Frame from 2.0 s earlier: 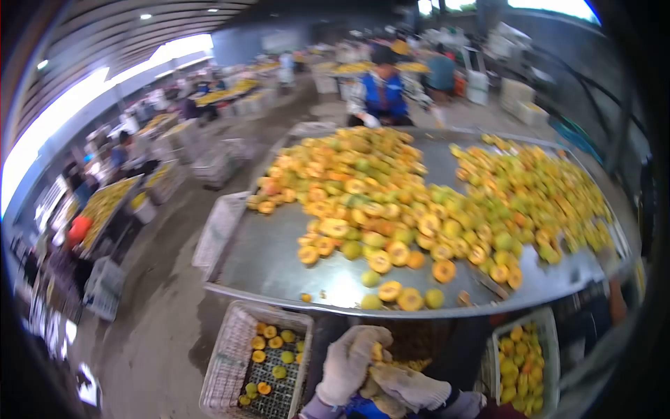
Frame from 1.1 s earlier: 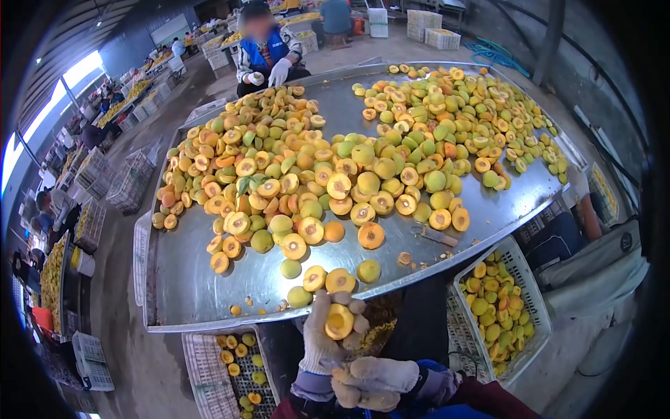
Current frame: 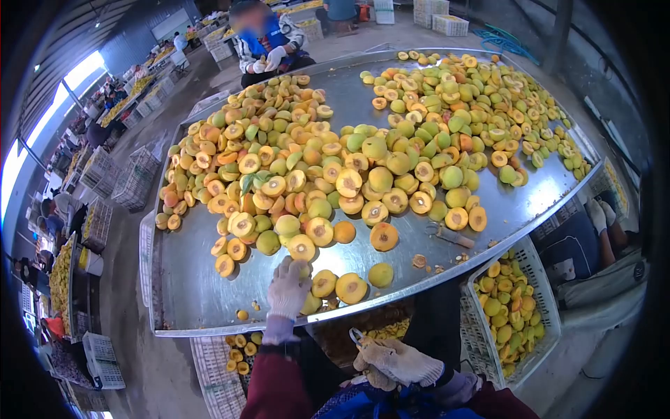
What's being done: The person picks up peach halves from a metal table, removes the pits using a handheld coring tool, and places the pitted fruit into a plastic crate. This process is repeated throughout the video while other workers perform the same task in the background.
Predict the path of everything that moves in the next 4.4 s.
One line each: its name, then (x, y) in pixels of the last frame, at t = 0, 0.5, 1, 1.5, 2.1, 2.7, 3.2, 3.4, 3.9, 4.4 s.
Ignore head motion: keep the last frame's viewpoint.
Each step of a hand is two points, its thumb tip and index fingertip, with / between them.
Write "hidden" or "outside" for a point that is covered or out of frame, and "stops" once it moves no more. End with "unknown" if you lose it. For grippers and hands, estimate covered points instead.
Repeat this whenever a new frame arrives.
metal coring tool: (357, 337) (345, 341) (347, 358) (354, 359) (352, 358) (363, 361) (382, 318) (382, 321) (362, 345) (355, 350)
green-skinned peach half: (301, 269) (319, 326) (337, 347) (339, 345) (337, 347) (349, 347) (348, 337) (339, 337) (347, 336) (338, 340)
left hand: (305, 279)/(300, 264) (291, 306)/(322, 301) (301, 335)/(344, 328) (328, 362)/(341, 322) (311, 349)/(338, 323) (350, 341)/(350, 322) (344, 336)/(342, 310) (345, 345)/(344, 320) (349, 339)/(343, 323) (311, 342)/(333, 316)
right hand: (363, 348)/(360, 367) (343, 363)/(354, 352) (340, 382)/(355, 364) (348, 384)/(347, 370) (345, 387)/(355, 375) (352, 381)/(357, 386) (369, 353)/(362, 342) (361, 352)/(366, 332) (352, 363)/(363, 340) (348, 378)/(363, 357)

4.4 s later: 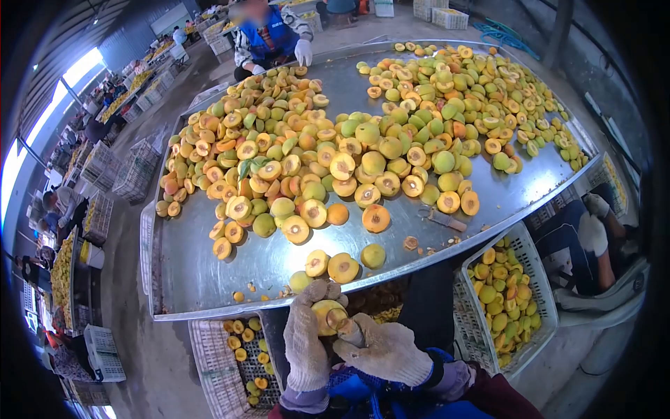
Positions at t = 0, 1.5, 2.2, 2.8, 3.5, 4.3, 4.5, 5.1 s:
metal coring tool: (343, 325) (357, 332) hidden hidden hidden hidden (341, 347) (340, 349)
green-skinned peach half: (329, 317) (354, 319) hidden hidden hidden (348, 343) (343, 335) (329, 323)
left hand: (298, 309)/(321, 288) (342, 304)/(354, 294) (364, 309)/(365, 299) (348, 319)/(349, 308) (358, 318)/(365, 312) (326, 322)/(357, 322) (318, 312)/(347, 312) (294, 292)/(328, 297)
right hand: (337, 353)/(352, 333) (348, 360)/(354, 367) (357, 368)/(363, 376) (346, 378)/(363, 385) (354, 378)/(367, 387) (351, 379)/(357, 387) (344, 372)/(337, 376) (341, 365)/(337, 375)

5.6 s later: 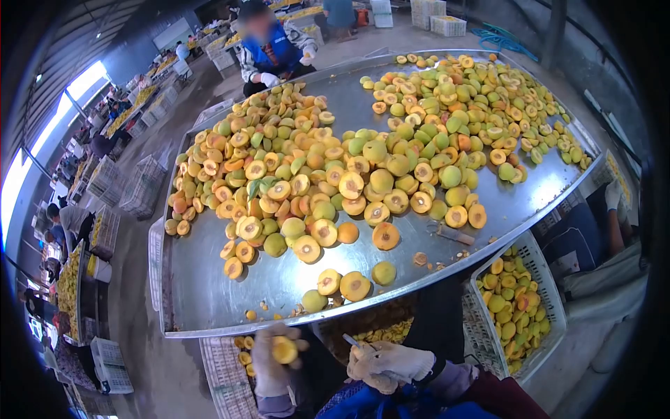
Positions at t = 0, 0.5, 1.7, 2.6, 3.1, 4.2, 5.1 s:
metal coring tool: (352, 341) (365, 339) (340, 335) (351, 348) (359, 349) (361, 347) (368, 345)
green-skinned peach half: (284, 350) (227, 353) hidden hidden hidden hidden hidden
green-skinned peach half: (314, 301) (314, 301) (318, 316) (344, 339) (353, 345) (340, 337) (360, 342)
left hand: (264, 329)/(281, 329) (227, 350)/(216, 344) (286, 297)/(322, 289) (304, 322)/(352, 317) (343, 318)/(362, 328) (305, 318)/(347, 311) (350, 318)/(366, 320)
right hand: (356, 367)/(358, 374) (362, 366)/(365, 369) (339, 358)/(341, 352) (353, 367)/(354, 353) (360, 371)/(362, 357) (358, 367)/(369, 349) (362, 371)/(369, 369)

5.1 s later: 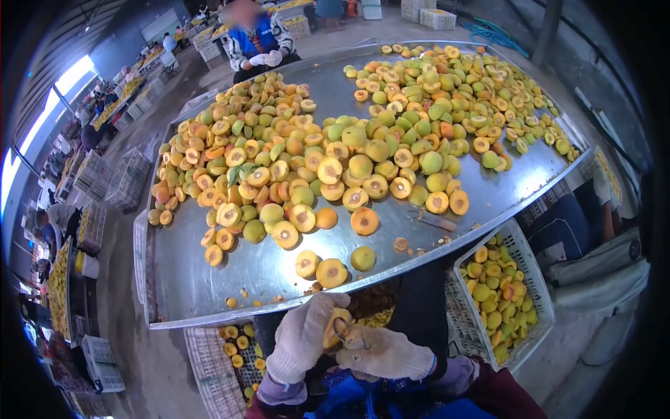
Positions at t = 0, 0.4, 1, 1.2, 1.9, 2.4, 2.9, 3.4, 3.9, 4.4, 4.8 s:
metal coring tool: (344, 331) (332, 331) (347, 323) (358, 318) (362, 321) (365, 327) (349, 335) (362, 341) (367, 346) (374, 352) (374, 355)
green-skinned peach half: (335, 327) (332, 322) (359, 322) (365, 316) (365, 316) (365, 319) (343, 331) (357, 330) (363, 342) (378, 336) (371, 338)
left hand: (323, 300)/(341, 305) (333, 304)/(342, 294) (347, 316)/(345, 290) (358, 301)/(365, 287) (364, 301)/(362, 286) (361, 323)/(357, 296) (316, 339)/(326, 300) (352, 333)/(355, 307) (385, 331)/(375, 303) (366, 333)/(383, 316) (375, 337)/(381, 322)
right hand: (338, 358)/(346, 356) (341, 354)/(335, 346) (351, 353)/(351, 358) (358, 350)/(359, 357) (368, 350)/(348, 347) (358, 357)/(358, 358) (343, 364)/(343, 348) (350, 373)/(357, 380) (364, 371)/(366, 382) (385, 373)/(375, 381) (386, 374)/(374, 384)

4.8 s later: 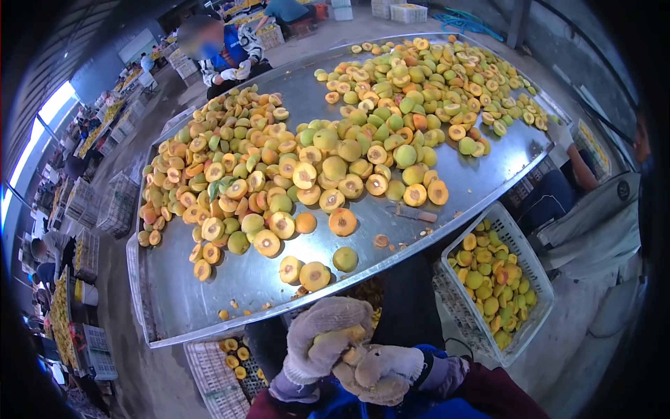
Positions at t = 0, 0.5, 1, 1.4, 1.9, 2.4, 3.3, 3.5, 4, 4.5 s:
metal coring tool: (350, 353) (327, 366) (324, 331) (294, 331) (286, 310) (286, 289) (317, 279) (312, 282) (290, 290) hidden
green-skinned peach half: (345, 336) (319, 317) (230, 347) hidden hidden hidden hidden hidden hidden hidden
left hand: (346, 335)/(357, 320) (287, 293)/(322, 285) (204, 340)/(221, 328) (222, 371)/(218, 371) (280, 379)/(272, 374) (271, 379)/(274, 374) (277, 348)/(274, 351) (269, 354)/(269, 356) (211, 361)/(215, 358) (257, 265)/(249, 246)
right hand: (362, 372)/(355, 382) (341, 394)/(336, 400) (326, 363)/(329, 365) (296, 360)/(303, 360) (288, 331)/(296, 332) (288, 308)/(295, 309) (322, 304)/(322, 297) (316, 309)/(315, 302) (289, 309)/(296, 313) (281, 315)/(291, 318)

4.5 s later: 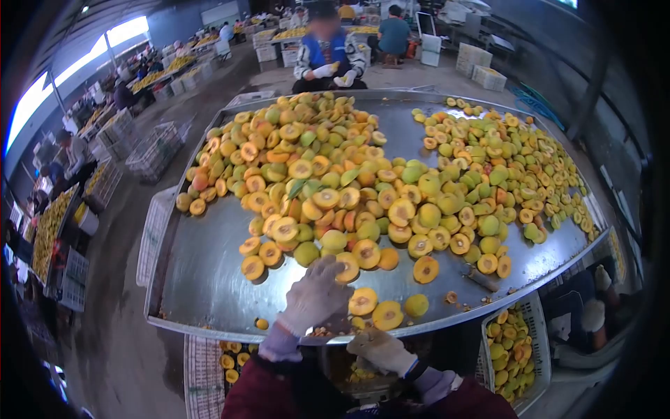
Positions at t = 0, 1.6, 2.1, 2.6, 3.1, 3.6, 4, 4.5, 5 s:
metal coring tool: hidden hidden hidden hidden (365, 395) (365, 396) (381, 398) (404, 399) (401, 404)
orange peach half: hidden hidden (324, 353) (329, 370) (334, 388) (359, 400) (380, 392) (401, 392) (409, 389)
left hand: (349, 291)/(342, 268) (343, 341)/(337, 318) (372, 384)/(363, 359) unknown
right hand: (351, 348)/(356, 352) (366, 346)/(365, 357) (393, 346)/(387, 326) unknown

